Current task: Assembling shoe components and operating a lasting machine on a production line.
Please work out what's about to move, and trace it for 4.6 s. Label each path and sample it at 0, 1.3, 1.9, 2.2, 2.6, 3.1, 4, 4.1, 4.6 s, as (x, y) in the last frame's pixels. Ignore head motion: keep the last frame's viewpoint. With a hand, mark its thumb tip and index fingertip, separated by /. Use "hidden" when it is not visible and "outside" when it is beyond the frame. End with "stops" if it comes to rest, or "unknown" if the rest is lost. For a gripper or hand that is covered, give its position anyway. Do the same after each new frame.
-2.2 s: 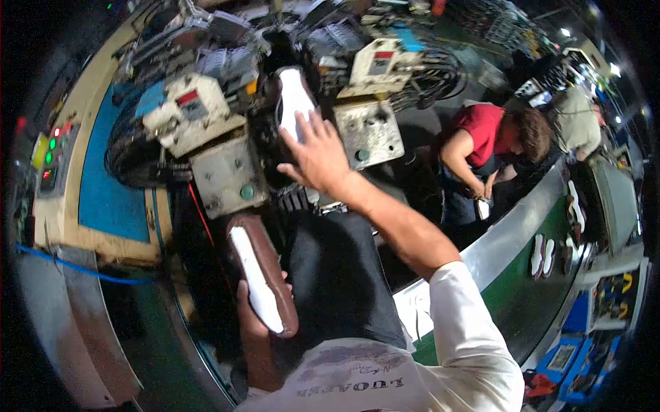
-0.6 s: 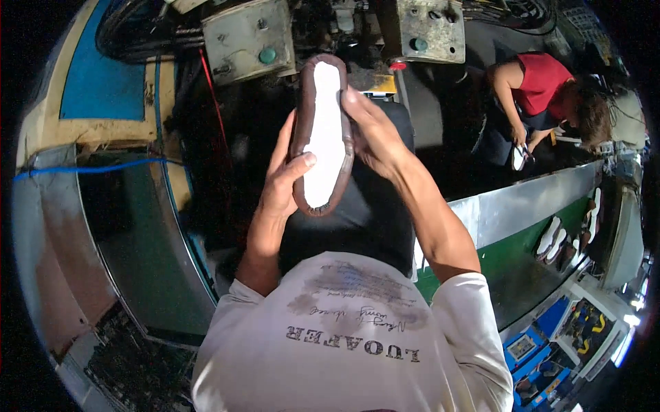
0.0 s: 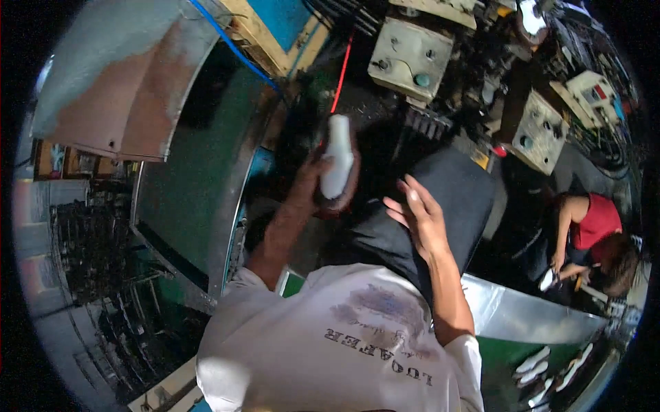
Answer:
brown shoe with white insole: (337, 162) hidden hidden hidden hidden hidden (217, 77) stops
brown shoe with white insole: (532, 362) (532, 362) (532, 362) (532, 362) (523, 364) (474, 359) (468, 244) (466, 245) (469, 254)
left hand: (331, 164)/(332, 150) (454, 272)/(456, 276) (464, 306)/(477, 301) (456, 304)/(475, 298) (459, 304)/(476, 301) (465, 309)/(476, 302) (472, 194)/(474, 174) (474, 182)/(477, 177) (487, 199)/(492, 193)
right hand: (412, 191)/(407, 179) (339, 363)/(334, 361) (471, 377)/(470, 386) (500, 372)/(498, 383) (504, 358)/(497, 364) (458, 348)/(455, 360) (463, 256)/(449, 258) (462, 254)/(466, 244) (499, 217)/(501, 210)

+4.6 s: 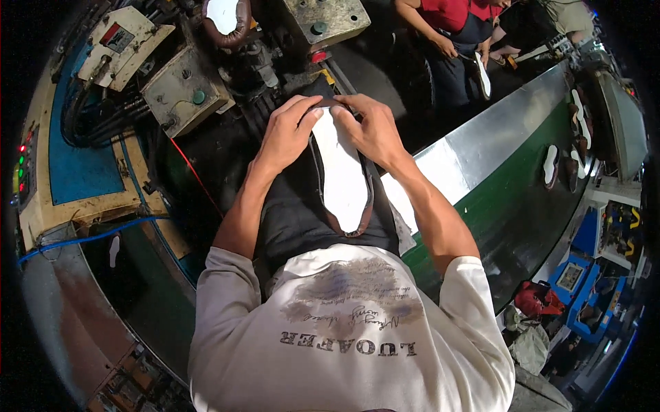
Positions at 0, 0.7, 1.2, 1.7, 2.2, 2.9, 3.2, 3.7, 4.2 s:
brown shoe with white insole: (225, 18) (225, 18) (225, 18) (225, 18) (225, 18) (225, 18) (225, 18) (225, 18) outside
brown shoe with white insole: (340, 169) (340, 172) (339, 171) (346, 167) (348, 163) (340, 149) (343, 136) (332, 139) (315, 36)
left hand: (315, 109)/(318, 98) (322, 120)/(326, 110) (313, 123)/(322, 110) (330, 128)/(332, 111) (313, 132)/(327, 123) (330, 186)/(319, 157) (322, 151)/(321, 136) (300, 106)/(298, 108) outside/(228, 0)
right hand: (340, 108)/(341, 100) (324, 135)/(335, 114) (331, 139)/(331, 112) (340, 132)/(336, 108) (342, 134)/(338, 108) (352, 189)/(368, 147) (352, 207)/(340, 173) (355, 202)/(339, 174) (353, 128)/(347, 93)

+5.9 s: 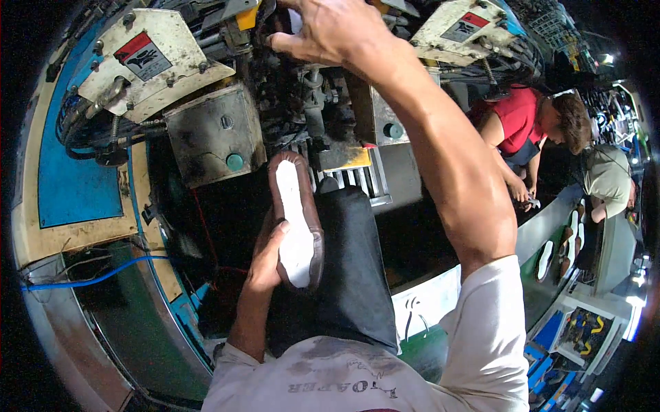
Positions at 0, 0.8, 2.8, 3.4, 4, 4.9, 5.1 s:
brown shoe with white insole: (295, 219) (338, 300) hidden hidden hidden hidden hidden
brown shoe with white insole: (299, 18) hidden hidden hidden hidden (329, 89) (329, 89)
brown shoe with white insole: (485, 341) (485, 341) (485, 341) (470, 328) outside (381, 369) (357, 355)
left hand: (285, 227)/(288, 213) (327, 270)/(304, 227) (201, 250)/(200, 237) (341, 252)/(343, 236) (383, 270)/(387, 258) (289, 244)/(296, 237) (263, 235)/(272, 228)
right hand: (276, 39)/outside (326, 236)/(329, 196) (436, 285)/(439, 277) (458, 322)/(462, 321) (374, 327)/(382, 290) (329, 331)/(312, 320) (325, 332)/(304, 325)

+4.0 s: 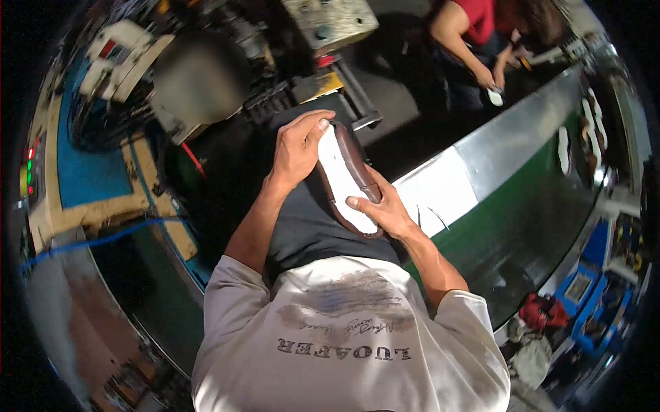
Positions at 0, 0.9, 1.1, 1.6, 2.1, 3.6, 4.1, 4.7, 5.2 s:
brown shoe with white insole: hidden (215, 7) (215, 7) (215, 7) (203, 12) (229, 102) (268, 112) (307, 170) (312, 172)
brown shoe with white insole: (349, 178) (289, 183) (276, 186) (296, 175) outside hidden hidden hidden hidden
left hand: (325, 122)/(329, 113) (251, 143)/(262, 141) (235, 150)/(246, 145) (254, 139)/(260, 130) (195, 14)/(210, 11) (225, 121)/(224, 107) (260, 129)/(251, 110) (304, 187)/(290, 160) (322, 209)/(286, 166)
right hand: (349, 202)/(358, 169) (311, 226)/(280, 206) (307, 229)/(275, 215) (331, 225)/(309, 198) (309, 75)/(278, 30) outside (268, 78)/(270, 74) (336, 164)/(314, 166) (302, 151)/(321, 119)

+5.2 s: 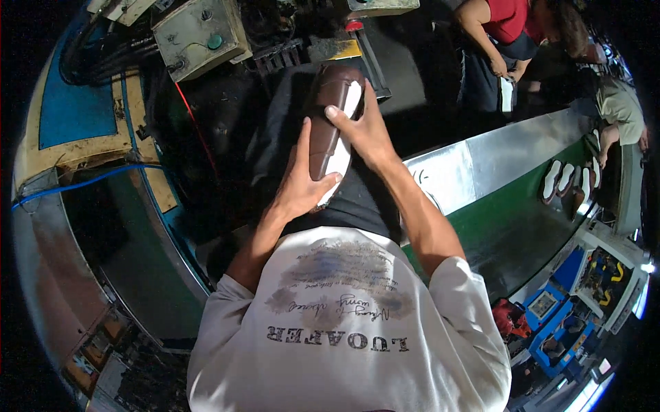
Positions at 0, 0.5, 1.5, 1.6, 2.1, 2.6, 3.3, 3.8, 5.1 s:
brown shoe with white insole: hidden hidden hidden hidden hidden hidden outside outside (215, 180)
left hand: (333, 176)/(304, 122) (330, 175)/(298, 127) (222, 110)/(226, 99) (257, 92)/(263, 80) (295, 92)/(295, 80) outside outside outside (230, 193)/(226, 166)
right hand: (329, 109)/(353, 81) (331, 113)/(331, 113) (336, 116)/(326, 112) (337, 115)/(327, 113) (339, 114)/(327, 110) (337, 108)/(327, 104) (344, 109)/(334, 106) (356, 45)/(345, 34) (302, 127)/(302, 109)

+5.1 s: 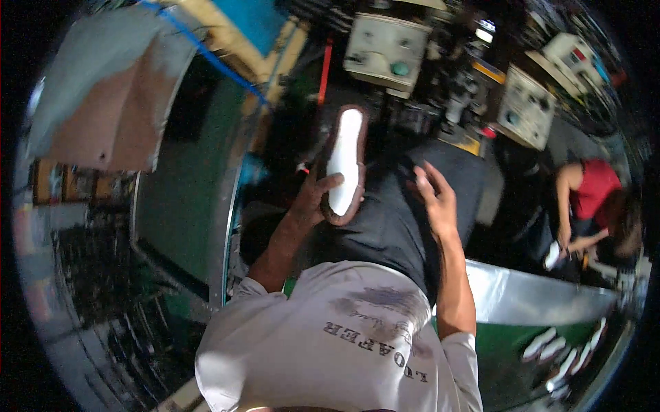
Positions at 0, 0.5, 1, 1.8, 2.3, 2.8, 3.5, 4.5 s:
brown shoe with white insole: (538, 344) (538, 344) (538, 344) (538, 344) (533, 343) (479, 345) (468, 209) (479, 209)
left hand: (337, 181)/(343, 161) (235, 106)/(246, 106) (461, 217)/(468, 219) (389, 139)/(393, 140) (359, 107)/(362, 109) (463, 237)/(470, 236) (460, 176)/(466, 156) (464, 175)/(469, 164)
right hand: (420, 178)/(424, 166) (429, 191)/(428, 184) (391, 375)/(388, 375) (508, 351)/(506, 364) (510, 336)/(504, 340) (467, 334)/(465, 343) (450, 227)/(452, 213) (462, 195)/(474, 168)

